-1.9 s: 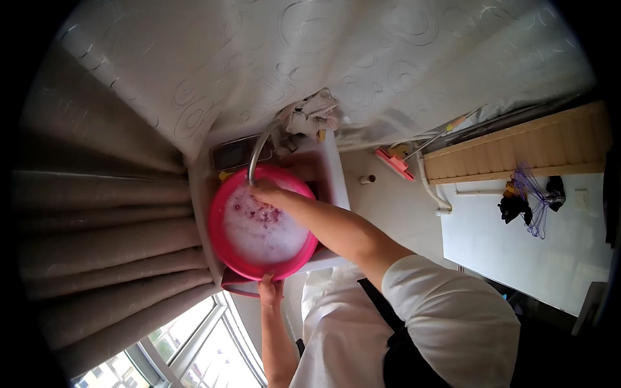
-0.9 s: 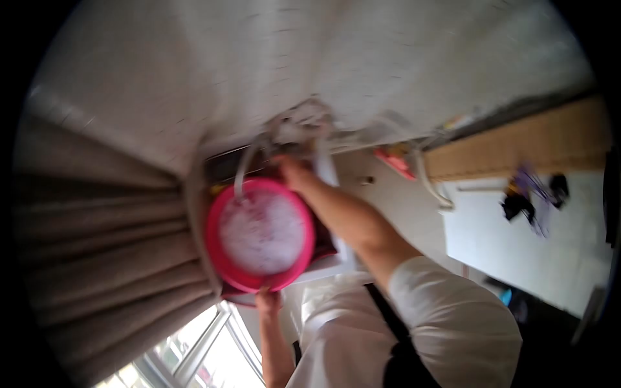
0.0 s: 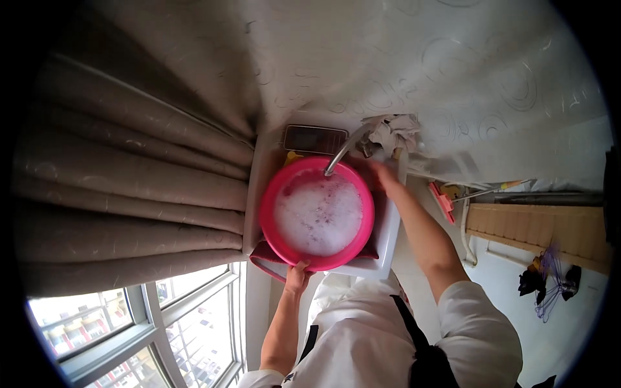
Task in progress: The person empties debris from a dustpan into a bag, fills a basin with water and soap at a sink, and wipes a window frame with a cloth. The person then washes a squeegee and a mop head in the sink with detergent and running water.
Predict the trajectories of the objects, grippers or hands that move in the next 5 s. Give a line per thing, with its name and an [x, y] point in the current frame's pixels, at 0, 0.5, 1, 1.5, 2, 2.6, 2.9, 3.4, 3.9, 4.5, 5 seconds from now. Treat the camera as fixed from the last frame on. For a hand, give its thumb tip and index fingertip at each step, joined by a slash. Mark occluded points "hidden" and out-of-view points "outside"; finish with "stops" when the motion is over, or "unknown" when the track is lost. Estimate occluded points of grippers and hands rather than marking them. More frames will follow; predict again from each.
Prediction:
pink plastic basin: [316, 213] [353, 237] [427, 287] [452, 276] [440, 254] stops
red striped mat: [268, 259] [268, 259] [268, 259] [268, 259] [268, 259] [268, 259] [268, 259] [268, 259] [307, 233] [289, 268] [328, 303]
left hand: [308, 259]/[308, 253] [322, 282]/[325, 276] [386, 322]/[386, 318] [428, 295]/[427, 292] [423, 261]/[421, 261] [425, 258]/[420, 257] [413, 275]/[409, 271] [296, 289]/[291, 288] [264, 262]/[261, 255] [156, 290]/[153, 283] [217, 328]/[213, 327]
right hand: [369, 161]/[366, 164] [401, 257]/[400, 250] [450, 316]/[451, 306] [459, 300]/[459, 295] [443, 275]/[443, 272] [441, 274]/[443, 273] [446, 280]/[448, 277] [447, 286]/[448, 281] [351, 251]/[351, 244] [372, 238]/[379, 234] [374, 261]/[379, 250]

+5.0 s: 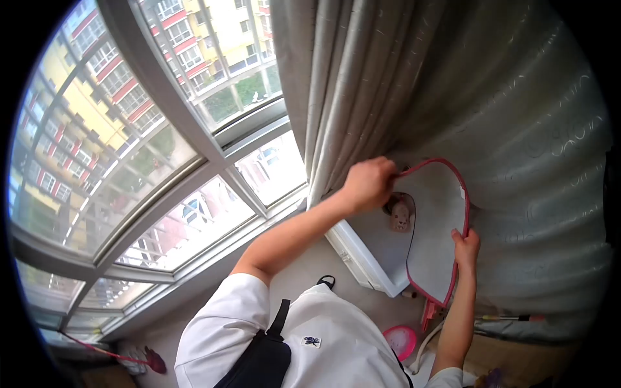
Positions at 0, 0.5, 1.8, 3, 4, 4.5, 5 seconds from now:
red striped mat: [432, 228] [369, 272] [200, 321] [237, 318] [116, 323] [42, 295] [41, 275]
sliding glass window pane: [97, 145] [97, 145] [97, 145] [92, 126] [112, 152] stops
sliding window screen: hidden hidden [61, 282] [61, 282] [43, 292] hidden hidden
left hand: [391, 178]/[391, 175] [384, 335]/[386, 331] [178, 342]/[180, 339] [98, 241]/[91, 243] [62, 294]/[55, 296] [62, 320]/[55, 321] [57, 284]/[48, 286]
right hand: [455, 230]/[457, 228] [390, 285]/[398, 277] [188, 328]/[188, 325] [233, 326]/[236, 323] [104, 328]/[101, 326] unknown

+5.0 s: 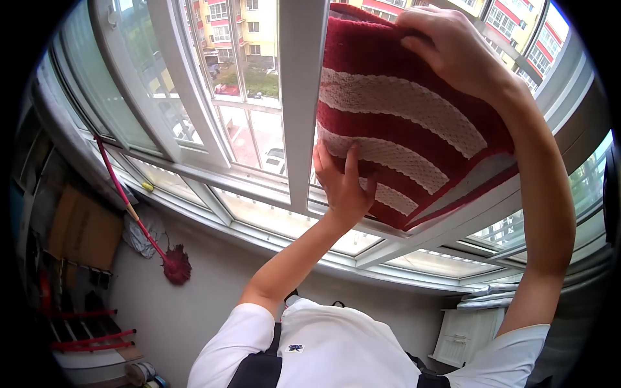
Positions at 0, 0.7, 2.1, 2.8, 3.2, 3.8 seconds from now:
red striped mat: [403, 121] [334, 176] hidden [405, 289] hidden hidden
sliding window screen: [238, 87] [238, 87] [408, 139] hidden hidden hidden
left hand: [371, 173]/[354, 144] [328, 244]/[327, 231] [412, 256]/[413, 221] [418, 313]/[423, 301] [447, 338]/[446, 332] [506, 355]/[507, 354]
right hand: [409, 39]/[400, 28] [340, 168]/[337, 163] [398, 302]/[402, 296] [440, 382]/[442, 377] outside outside

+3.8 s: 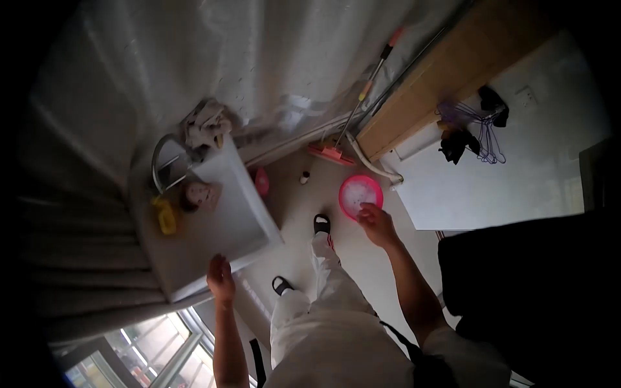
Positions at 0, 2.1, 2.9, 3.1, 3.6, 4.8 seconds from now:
pink sponge mop with metal handle: [332, 154] hidden [163, 205] [165, 206] [151, 232] [184, 193]

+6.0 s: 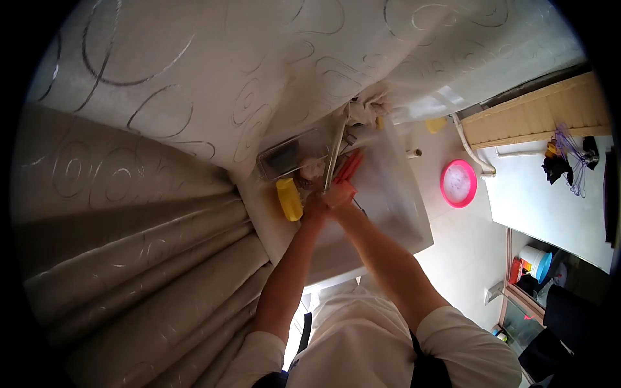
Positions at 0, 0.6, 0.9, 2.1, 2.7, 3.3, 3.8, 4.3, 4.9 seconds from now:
pink sponge mop with metal handle: [342, 186] [342, 208] [328, 222] [330, 226] [334, 220] [334, 215] [331, 223] [321, 227] [328, 231]
left hand: [330, 190]/[331, 192] [317, 211]/[310, 204] [324, 198]/[323, 186] [329, 182]/[330, 176] [317, 219]/[318, 215] [313, 218]/[316, 213] [286, 219]/[292, 220] [290, 196]/[296, 200] [319, 168]/[322, 165]
right hand: [315, 186]/[322, 180] [375, 237]/[379, 231] [373, 260]/[374, 250] [368, 267]/[370, 259] [374, 265]/[377, 257] [379, 256]/[382, 251] [381, 255]/[382, 251] [380, 262]/[384, 257] [375, 272]/[377, 268]

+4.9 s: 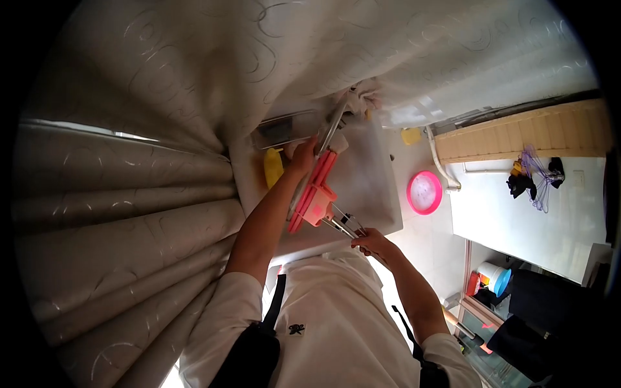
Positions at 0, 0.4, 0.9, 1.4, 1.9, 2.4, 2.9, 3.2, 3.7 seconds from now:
pink sponge mop with metal handle: [314, 196] [316, 196] [315, 195] [316, 190] [318, 188] [322, 190] [321, 187] [320, 182] [330, 179]
left hand: [314, 140]/[316, 139] [317, 143]/[324, 143] [308, 142]/[316, 143] [310, 157]/[314, 153] [314, 167]/[317, 165] [309, 178]/[315, 174] [307, 171]/[312, 168] [304, 168]/[309, 166] [298, 171]/[304, 169]

